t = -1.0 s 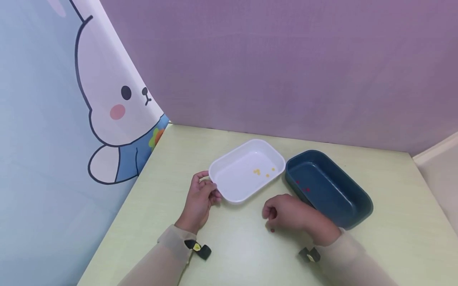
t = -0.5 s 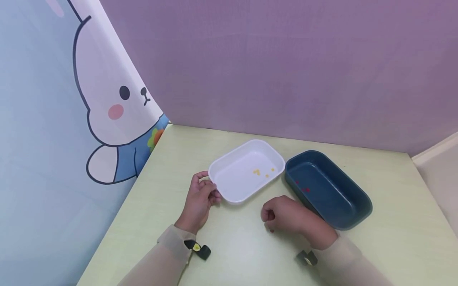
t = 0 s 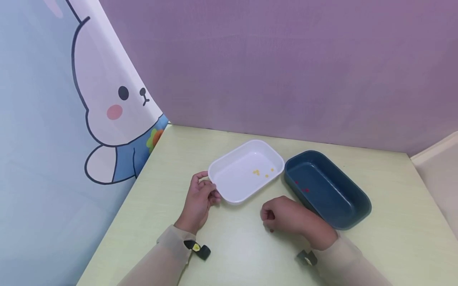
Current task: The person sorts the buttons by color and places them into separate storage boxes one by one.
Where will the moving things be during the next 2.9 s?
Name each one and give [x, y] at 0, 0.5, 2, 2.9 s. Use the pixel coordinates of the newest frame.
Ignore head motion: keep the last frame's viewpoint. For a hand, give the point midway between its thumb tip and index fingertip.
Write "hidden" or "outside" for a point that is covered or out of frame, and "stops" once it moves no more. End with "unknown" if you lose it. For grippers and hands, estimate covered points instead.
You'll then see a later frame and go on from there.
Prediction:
right hand: [268, 224] [269, 223] [267, 220] [267, 190]

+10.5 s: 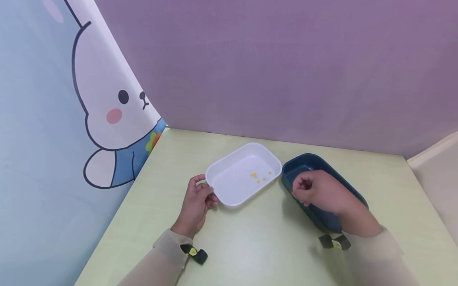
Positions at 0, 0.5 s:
small red button: [292, 194] [300, 183]
right hand: [295, 195] [301, 184]

